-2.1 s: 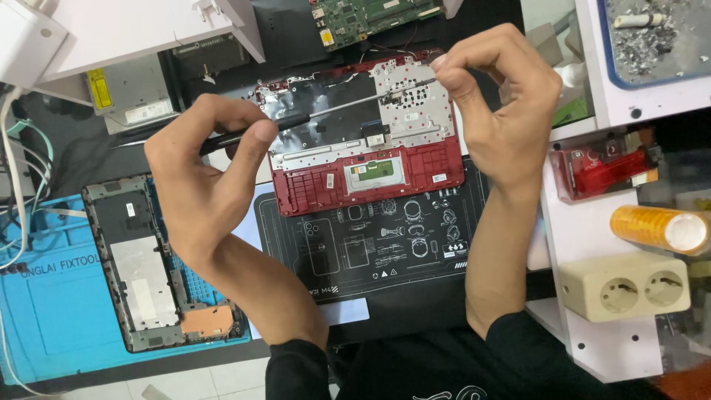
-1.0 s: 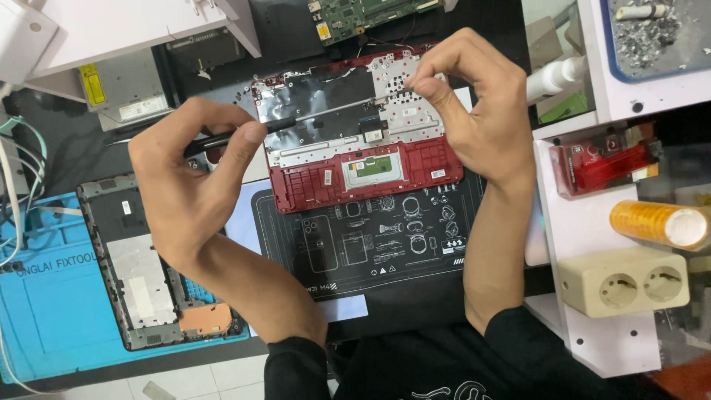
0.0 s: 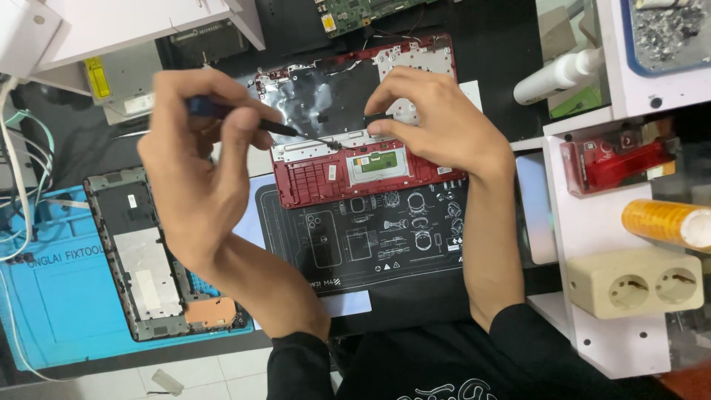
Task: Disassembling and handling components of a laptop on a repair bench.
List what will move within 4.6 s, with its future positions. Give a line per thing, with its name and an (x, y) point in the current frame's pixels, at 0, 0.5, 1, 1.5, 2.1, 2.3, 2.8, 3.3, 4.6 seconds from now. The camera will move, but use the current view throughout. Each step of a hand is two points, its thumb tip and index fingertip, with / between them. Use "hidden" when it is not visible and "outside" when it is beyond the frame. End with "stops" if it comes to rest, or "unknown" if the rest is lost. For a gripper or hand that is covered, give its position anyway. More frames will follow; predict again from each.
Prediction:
black-handled precision screwdriver: (278, 129) (319, 123) (325, 123) (324, 136) (348, 146) (335, 153) (353, 151) (338, 150) (322, 98)
left hand: (248, 97)/(231, 99) (327, 99)/(308, 95) (332, 101)/(315, 97) (330, 123)/(311, 127) (330, 166)/(333, 160) (342, 163)/(316, 152) (316, 174)/(332, 143) (326, 154)/(313, 139) (280, 95)/(270, 89)
right hand: (374, 130)/(376, 111) (401, 136)/(403, 88) (400, 138)/(402, 91) (400, 135)/(403, 89) (398, 135)/(403, 86) (397, 135)/(402, 85) (397, 136)/(402, 87) (402, 139)/(400, 83) (472, 71)/(471, 60)

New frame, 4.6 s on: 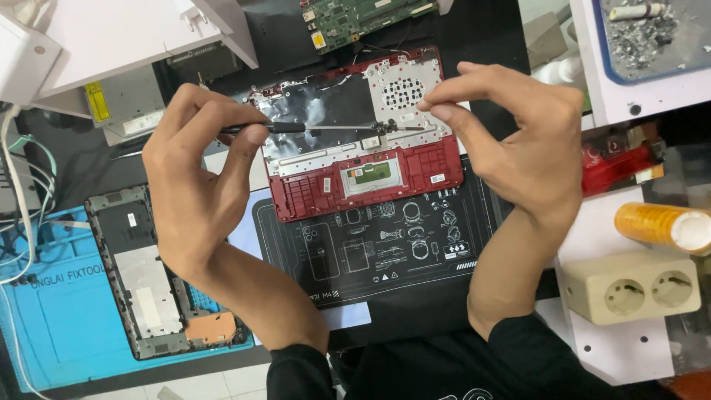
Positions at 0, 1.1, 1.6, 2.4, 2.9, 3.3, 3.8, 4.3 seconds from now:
black-handled precision screwdriver: (303, 128) (303, 130) (302, 129) (303, 128) (293, 123) (291, 118) (289, 114) (294, 113)
left hand: (263, 127)/(253, 122) (262, 118)/(249, 120) (260, 117)/(250, 123) (260, 118)/(250, 117) (247, 112)/(235, 123) (243, 110)/(230, 123) (237, 112)/(230, 121) (259, 116)/(240, 121)
right hand: (438, 100)/(436, 90) (399, 134)/(406, 112) (401, 128)/(404, 115) (404, 121)/(415, 118) (436, 87)/(445, 94) (437, 89)/(441, 87) (440, 86)/(446, 85) (428, 70)/(437, 78)

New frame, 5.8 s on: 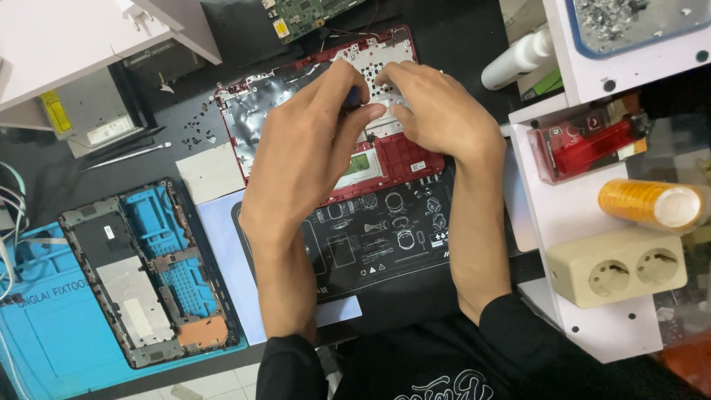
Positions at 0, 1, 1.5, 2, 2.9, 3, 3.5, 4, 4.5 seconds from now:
black-handled precision screwdriver: (353, 98) (356, 108) (351, 117) (345, 125) (254, 130) (256, 132) (259, 130) (259, 130) (242, 134)
left hand: (380, 106)/(352, 96) (369, 108)/(347, 106) (371, 128)/(373, 94) (370, 124)/(333, 126) (180, 128)/(177, 128) (182, 128)/(179, 129) (210, 137)/(185, 123) (218, 139)/(194, 126) (165, 130)/(155, 146)
right hand: (393, 109)/(384, 79) (388, 112)/(382, 81) (387, 111)/(384, 82) (393, 129)/(383, 107) (392, 90)/(394, 80) (382, 97)/(377, 89) (363, 124)/(358, 99) (359, 118)/(364, 107) (384, 87)/(388, 81)

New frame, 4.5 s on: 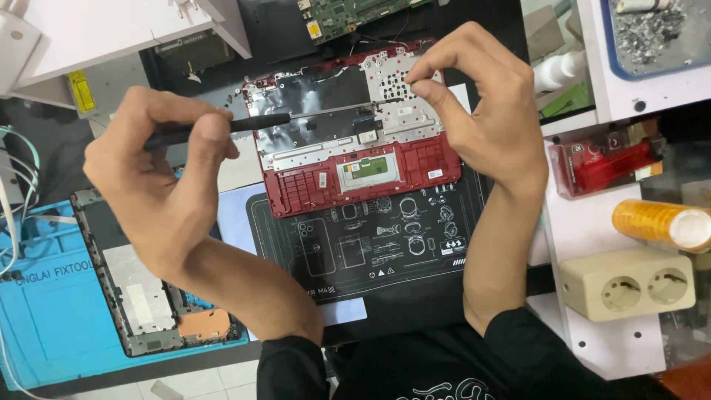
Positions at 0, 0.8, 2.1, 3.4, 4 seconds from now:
black-handled precision screwdriver: (288, 117) (291, 121) (302, 147) hidden hidden
left hand: (218, 104)/(205, 119) (242, 120)/(210, 107) (309, 138)/(285, 139) (304, 177)/(303, 153) (304, 174)/(300, 164)
right hand: (422, 87)/(427, 81) (394, 105)/(399, 94) (386, 145)/(390, 107) stops

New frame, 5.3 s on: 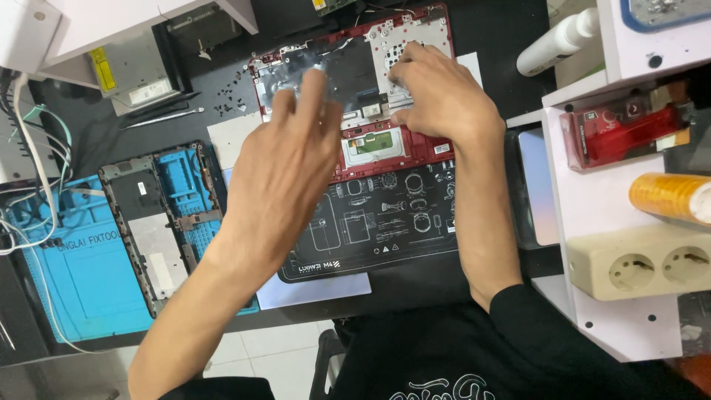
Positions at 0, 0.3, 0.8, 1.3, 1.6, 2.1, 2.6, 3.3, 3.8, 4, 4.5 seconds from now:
black-handled precision screwdriver: hidden hidden hidden hidden hidden hidden (236, 109) (261, 90) (280, 96) (285, 98) (288, 104)
left hand: (300, 142)/(310, 113) (300, 139)/(299, 126) (318, 147)/(315, 135) (313, 145)/(307, 138) (303, 139)/(295, 129) (314, 142)/(306, 141) (212, 105)/(198, 118) (210, 83)/(208, 107) (227, 84)/(249, 108) (233, 87)/(253, 111) (230, 91)/(239, 121)
right hand: (398, 122)/(395, 77) (397, 122)/(393, 78) (402, 120)/(394, 76) (401, 123)/(395, 78) (400, 123)/(394, 81) (398, 121)/(392, 80) (399, 117)/(391, 77) (396, 62)/(394, 53) (388, 61)/(401, 47) (386, 67)/(400, 37) (390, 74)/(394, 45)

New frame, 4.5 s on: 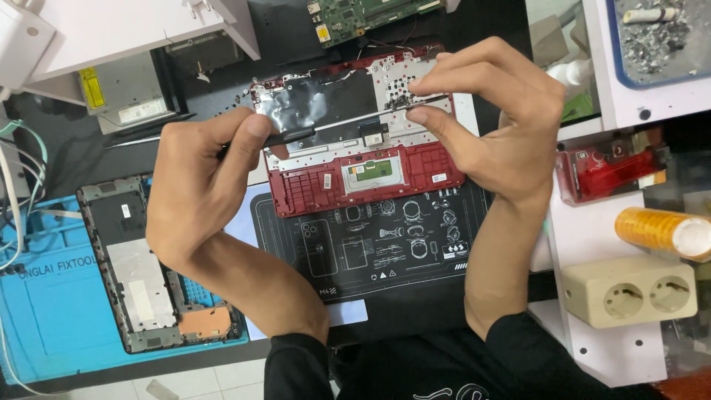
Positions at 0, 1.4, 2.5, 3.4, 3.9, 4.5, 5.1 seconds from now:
black-handled precision screwdriver: (313, 131) (310, 142) (309, 142) (302, 138) (304, 130) (323, 154) (361, 142)
left hand: (263, 117)/(263, 145) (269, 126)/(273, 154) (268, 125)/(274, 161) (266, 131)/(262, 140) (270, 130)/(260, 129) (345, 150)/(329, 147) (381, 140)/(359, 141)
right hand: (414, 109)/(425, 86) (406, 129)/(420, 103) (412, 127)/(426, 116) (438, 88)/(446, 82) (443, 88)/(450, 85) (425, 119)/(420, 69) (415, 129)/(412, 103)

